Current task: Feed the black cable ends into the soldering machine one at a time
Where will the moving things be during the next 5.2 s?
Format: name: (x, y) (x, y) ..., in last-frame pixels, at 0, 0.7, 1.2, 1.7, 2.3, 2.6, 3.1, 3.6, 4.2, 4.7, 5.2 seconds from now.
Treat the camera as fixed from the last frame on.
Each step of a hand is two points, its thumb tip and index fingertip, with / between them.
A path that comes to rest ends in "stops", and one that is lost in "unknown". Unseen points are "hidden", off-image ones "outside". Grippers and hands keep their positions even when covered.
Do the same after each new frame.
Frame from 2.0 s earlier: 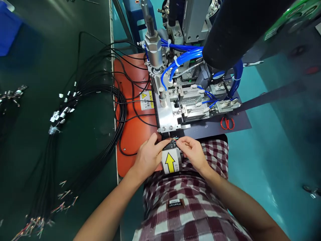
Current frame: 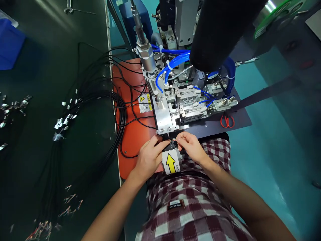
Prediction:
left hand: (162, 146)/(170, 141) (163, 146)/(170, 141) (162, 146)/(169, 140) (164, 149)/(171, 140) (164, 149)/(172, 140) (165, 151)/(172, 140) (164, 151)/(172, 140) (165, 148)/(172, 140) (154, 155)/(159, 143) (150, 162)/(147, 148) (148, 138)/(146, 127)
right hand: (176, 137)/(177, 142) (175, 139)/(177, 142) (176, 138)/(177, 142) (175, 138)/(177, 141) (175, 136)/(177, 139) (177, 136)/(178, 140) (175, 136)/(177, 140) (178, 134)/(178, 141) (176, 137)/(178, 141) (188, 132)/(183, 137) (194, 138)/(190, 141)

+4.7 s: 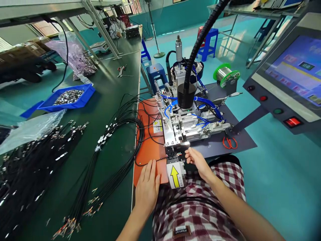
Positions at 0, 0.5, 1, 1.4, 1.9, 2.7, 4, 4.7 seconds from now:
black cable: hidden hidden (132, 154) (152, 162) (163, 175) (147, 164) (149, 159) (148, 161)
left hand: (157, 174)/(156, 159) (157, 152)/(157, 143) (134, 157)/(136, 154) (151, 162)/(157, 156) (161, 174)/(163, 172) (179, 165)/(182, 168) (182, 165)/(177, 168) (178, 159)/(177, 163)
right hand: (188, 147)/(185, 153) (194, 154)/(192, 158) (199, 152)/(198, 157) (180, 172)/(179, 167) (186, 179)/(187, 179) (189, 159)/(187, 158) (181, 164)/(181, 165) (181, 162)/(182, 166)

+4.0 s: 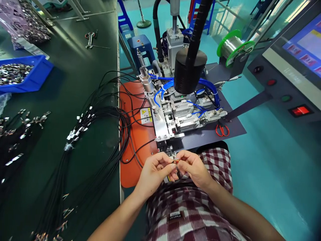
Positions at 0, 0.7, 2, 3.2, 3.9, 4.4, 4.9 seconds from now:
left hand: (179, 164)/(172, 167) (173, 157)/(172, 160) (175, 158)/(173, 161) (175, 160)/(174, 164) (173, 157)/(171, 161) (173, 158)/(171, 162) (175, 159)/(173, 163)
right hand: (177, 161)/(176, 162) (176, 158)/(178, 162) (176, 156)/(177, 158) (175, 155)/(178, 161) (174, 156)/(175, 159) (176, 157)/(177, 160) (177, 158)/(178, 162)

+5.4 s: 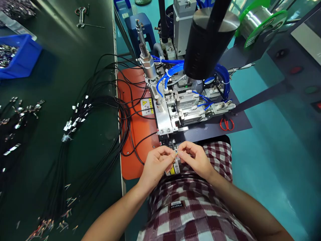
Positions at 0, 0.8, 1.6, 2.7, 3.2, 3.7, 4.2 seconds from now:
left hand: (177, 152)/(175, 157) (177, 153)/(174, 157) (177, 151)/(176, 156) (166, 147)/(172, 141) stops
right hand: (178, 152)/(179, 154) (176, 151)/(179, 154) (177, 149)/(179, 153) (176, 138)/(177, 142) stops

